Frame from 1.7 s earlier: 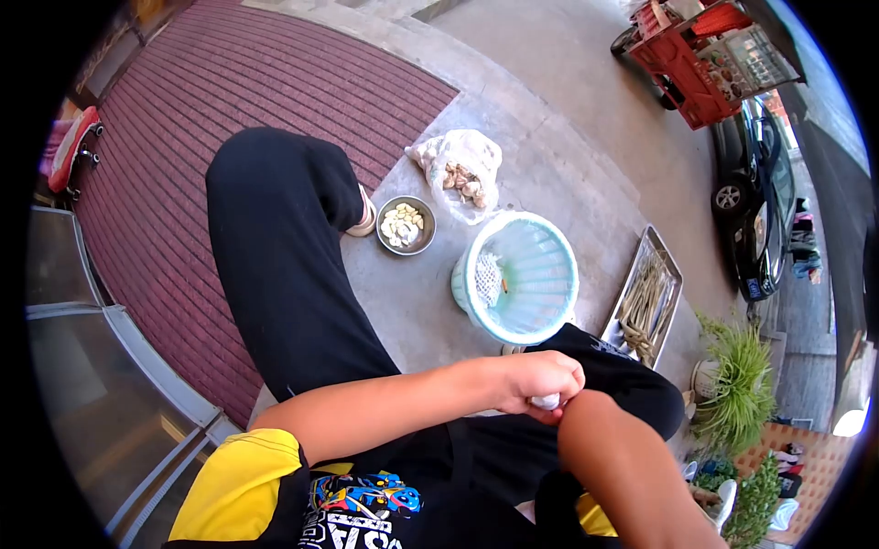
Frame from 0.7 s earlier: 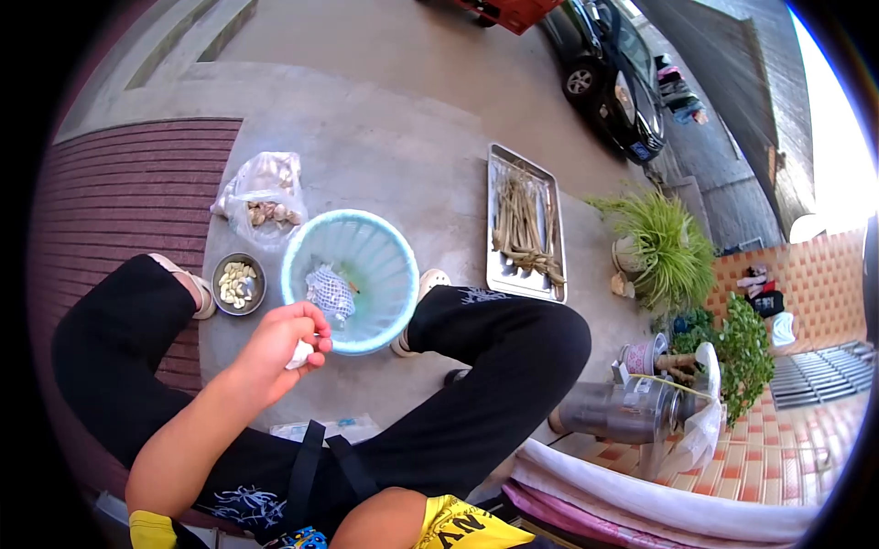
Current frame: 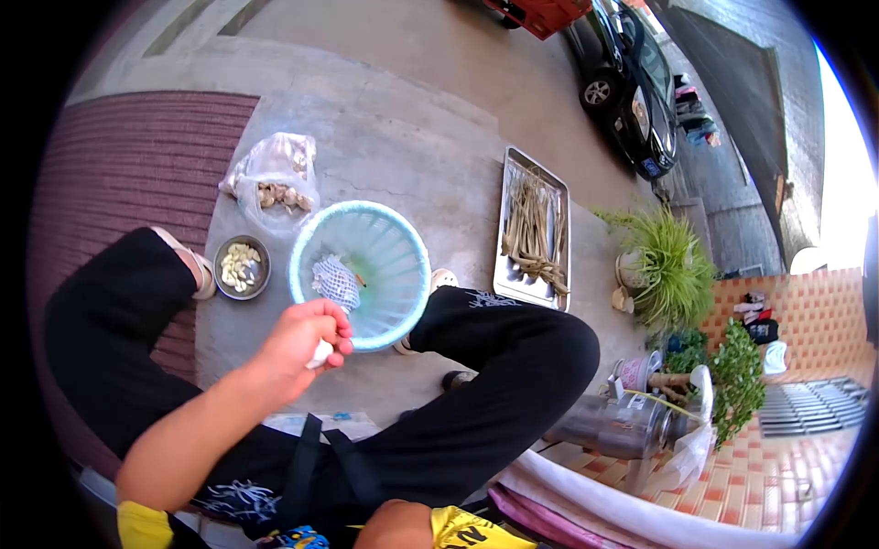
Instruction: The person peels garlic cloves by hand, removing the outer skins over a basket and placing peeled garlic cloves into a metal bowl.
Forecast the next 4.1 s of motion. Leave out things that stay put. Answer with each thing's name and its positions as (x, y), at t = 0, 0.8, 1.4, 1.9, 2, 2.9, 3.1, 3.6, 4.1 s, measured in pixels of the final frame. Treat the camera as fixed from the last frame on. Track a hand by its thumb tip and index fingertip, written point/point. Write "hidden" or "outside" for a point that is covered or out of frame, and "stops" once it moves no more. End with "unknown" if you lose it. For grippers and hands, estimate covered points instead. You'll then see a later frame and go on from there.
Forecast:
white garlic bulb: (320, 353) (311, 277) (317, 253) (339, 259) (345, 265) (363, 273) (366, 274) (351, 264) (337, 255)
left hand: (335, 335)/(341, 323) (319, 245)/(341, 246) (308, 226)/(324, 230) (332, 247)/(353, 239) (342, 253)/(362, 244) (352, 255)/(371, 290) (357, 229)/(368, 272) (348, 228)/(365, 261) (334, 225)/(352, 248)
right hand: outside (427, 115)/(427, 149) (309, 279)/(325, 298) (351, 265)/(359, 236) (359, 276)/(368, 251) (357, 287)/(363, 281) (360, 273)/(361, 270) (359, 253)/(365, 254) (367, 250)/(354, 248)

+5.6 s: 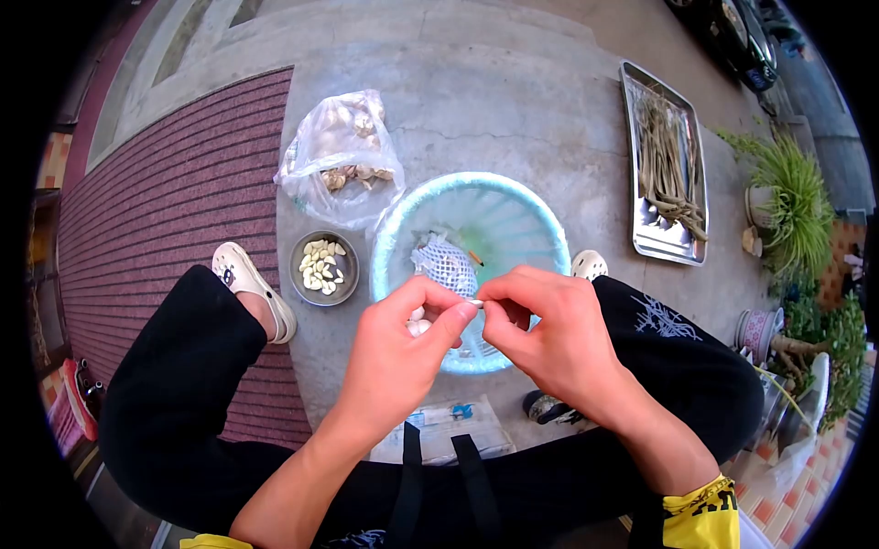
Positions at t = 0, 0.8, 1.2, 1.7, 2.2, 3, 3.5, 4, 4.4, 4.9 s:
white garlic bulb: (418, 323) (412, 317) (414, 318) (418, 314) (444, 348) hidden hidden hidden (415, 349) (414, 345)
slender garlic clove: (474, 303) (469, 301) (476, 309) (472, 304) (469, 303) (491, 321) (505, 324) (472, 303) (470, 316) (464, 318)
left hand: (468, 307)/(463, 315) (462, 306)/(465, 299) (461, 306)/(469, 304) (462, 303)/(473, 296) (465, 307)/(480, 286) (482, 330)/(477, 335) (483, 336)/(486, 328) (453, 316)/(453, 308) (458, 322)/(460, 320) (445, 311)/(449, 315)
right hand: (489, 311)/(487, 298) (482, 308)/(480, 294) (488, 311)/(486, 308) (487, 314)/(491, 310) (507, 295)/(517, 295) (504, 285)/(514, 349) (512, 293)/(547, 355) (487, 317)/(492, 313) (488, 320)/(482, 326) (486, 321)/(476, 333)

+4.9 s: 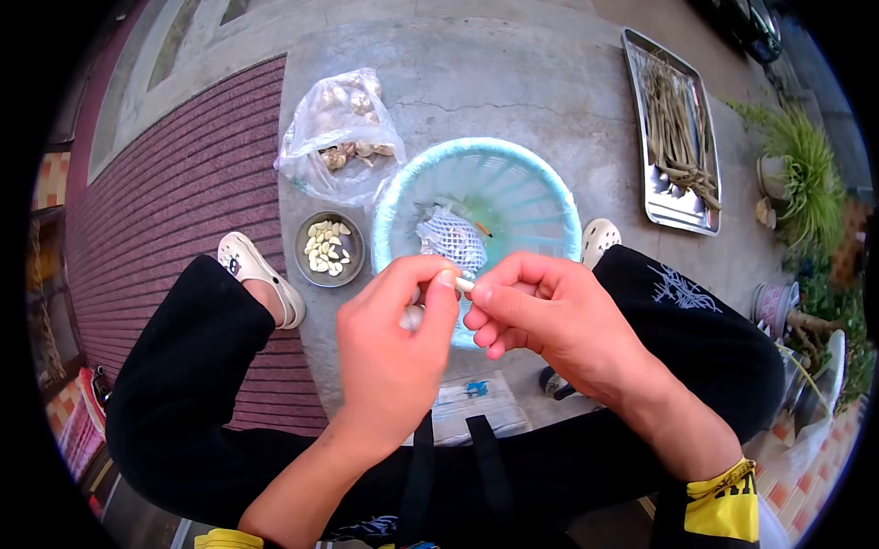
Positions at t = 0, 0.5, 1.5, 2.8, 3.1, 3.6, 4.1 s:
white garlic bulb: (411, 316) (441, 331) (437, 328) hidden hidden (419, 312) hidden
left hand: (444, 278)/(448, 283) (450, 279)/(453, 290) (446, 273)/(461, 292) (459, 310)/(464, 303) (458, 305)/(455, 304) (457, 293)/(457, 279) (472, 309)/(467, 306)
right hand: (487, 287)/(478, 301) (492, 298)/(498, 292) (488, 292)/(486, 285) (491, 288)/(486, 295) (491, 284)/(486, 292) (490, 290)/(489, 284) (494, 285)/(497, 279)

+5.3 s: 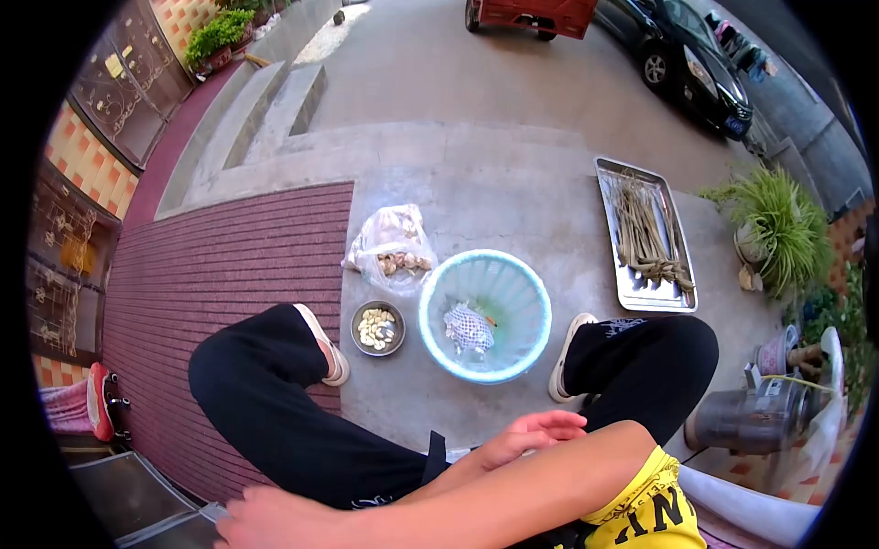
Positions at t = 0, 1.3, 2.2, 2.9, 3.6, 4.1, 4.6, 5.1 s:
white garlic bulb: hidden hidden hidden (471, 326) (453, 322) (451, 326) stops
left hand: (568, 438)/(588, 429) (580, 442)/(590, 442) (540, 386)/(550, 380) (477, 292)/(487, 293) (476, 308)/(483, 307) (473, 311)/(477, 311) (462, 304)/(477, 308) (465, 303)/(473, 300)
right hand: outside outside/(285, 546) (379, 502)/(365, 481) (485, 319)/(484, 305) (486, 306)/(480, 294) (483, 310)/(477, 297) (482, 308)/(482, 302) (486, 309)/(488, 303)

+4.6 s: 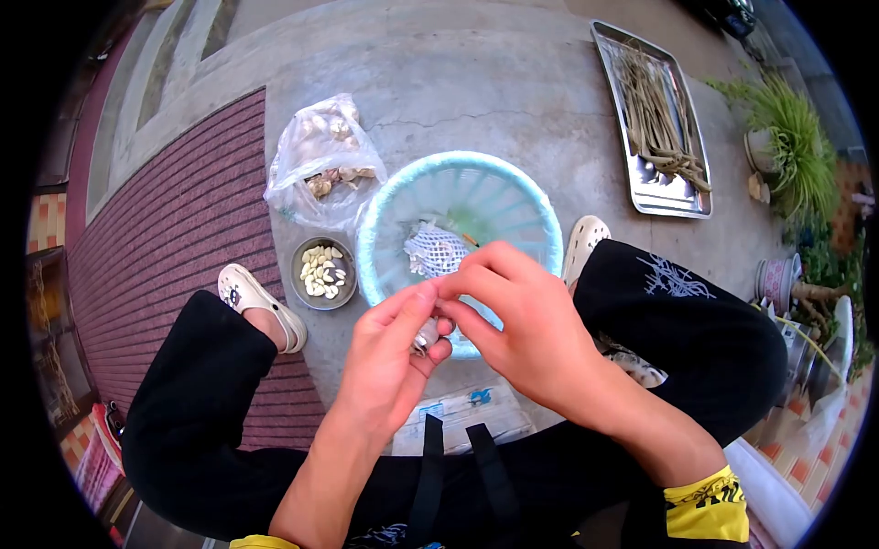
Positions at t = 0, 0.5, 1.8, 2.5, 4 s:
white garlic bulb: (424, 335) (417, 338) (396, 330) stops
left hand: (420, 288)/(449, 286) (425, 291)/(440, 270) (429, 303)/(438, 278) (430, 308)/(437, 286) (435, 309)/(433, 295)
right hand: (458, 304)/(456, 293) (467, 305)/(470, 296) (469, 306)/(468, 296) (484, 281)/(489, 278) (465, 312)/(466, 309)

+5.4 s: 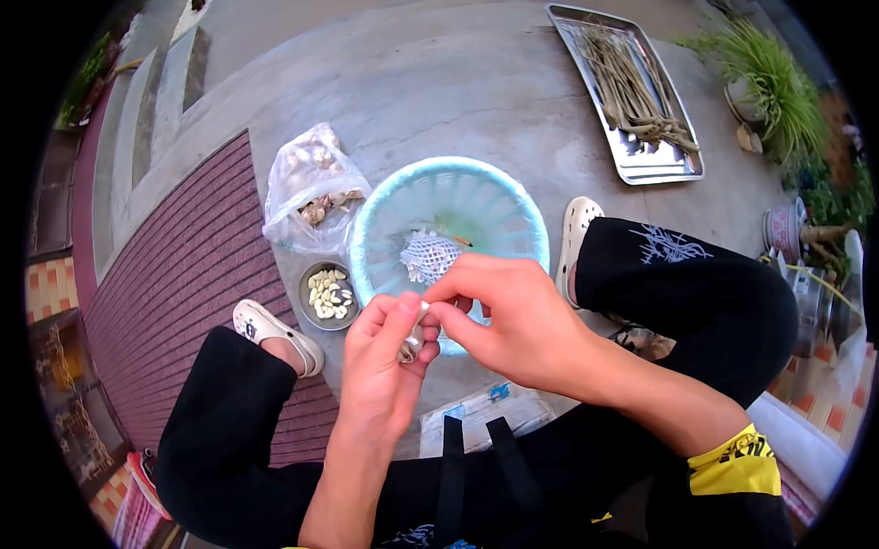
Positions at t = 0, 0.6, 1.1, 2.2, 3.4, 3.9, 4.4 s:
white garlic bulb: (411, 344) (415, 349) (404, 342) (399, 358) (385, 356) (395, 382) (381, 362)
plump garlic clove: (422, 309) (427, 303) (433, 302) (427, 313) (410, 314) (421, 337) (401, 315)
left hand: (397, 298)/(404, 315) (405, 299)/(422, 301) (422, 308)/(444, 298) (425, 325)/(432, 317) (403, 318)/(418, 305) (415, 348)/(412, 332) (401, 331)/(389, 312)
right hand: (439, 316)/(441, 311) (443, 308)/(451, 303) (442, 295)/(451, 294) (430, 286)/(432, 333) (411, 300)/(429, 334) (420, 302)/(423, 354) (416, 314)/(428, 317)

